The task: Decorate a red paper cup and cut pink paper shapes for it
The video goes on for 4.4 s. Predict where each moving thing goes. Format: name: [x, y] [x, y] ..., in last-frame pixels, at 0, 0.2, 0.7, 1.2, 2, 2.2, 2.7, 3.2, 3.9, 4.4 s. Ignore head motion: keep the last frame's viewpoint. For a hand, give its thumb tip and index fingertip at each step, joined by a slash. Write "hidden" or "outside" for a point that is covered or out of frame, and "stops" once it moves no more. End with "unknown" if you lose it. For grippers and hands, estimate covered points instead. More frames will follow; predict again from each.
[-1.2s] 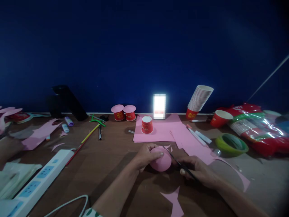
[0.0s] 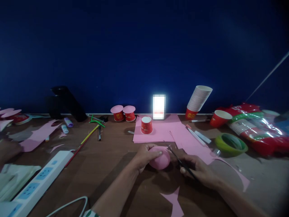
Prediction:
left hand: [163, 153]/[163, 151] [163, 154]/[164, 151] [165, 158]/[166, 153] [165, 159]/[166, 155] [165, 159]/[167, 156] [165, 159]/[167, 155] [165, 159]/[166, 156] [165, 159]/[166, 156] [165, 158]/[166, 156] [165, 158]/[167, 153]
right hand: [179, 169]/[172, 161] [179, 171]/[169, 156] [180, 174]/[171, 164] [180, 175]/[171, 167] [180, 173]/[170, 165] [180, 174]/[170, 165] [179, 174]/[171, 165] [180, 174]/[171, 166] [178, 173]/[171, 166] [179, 169]/[172, 161]

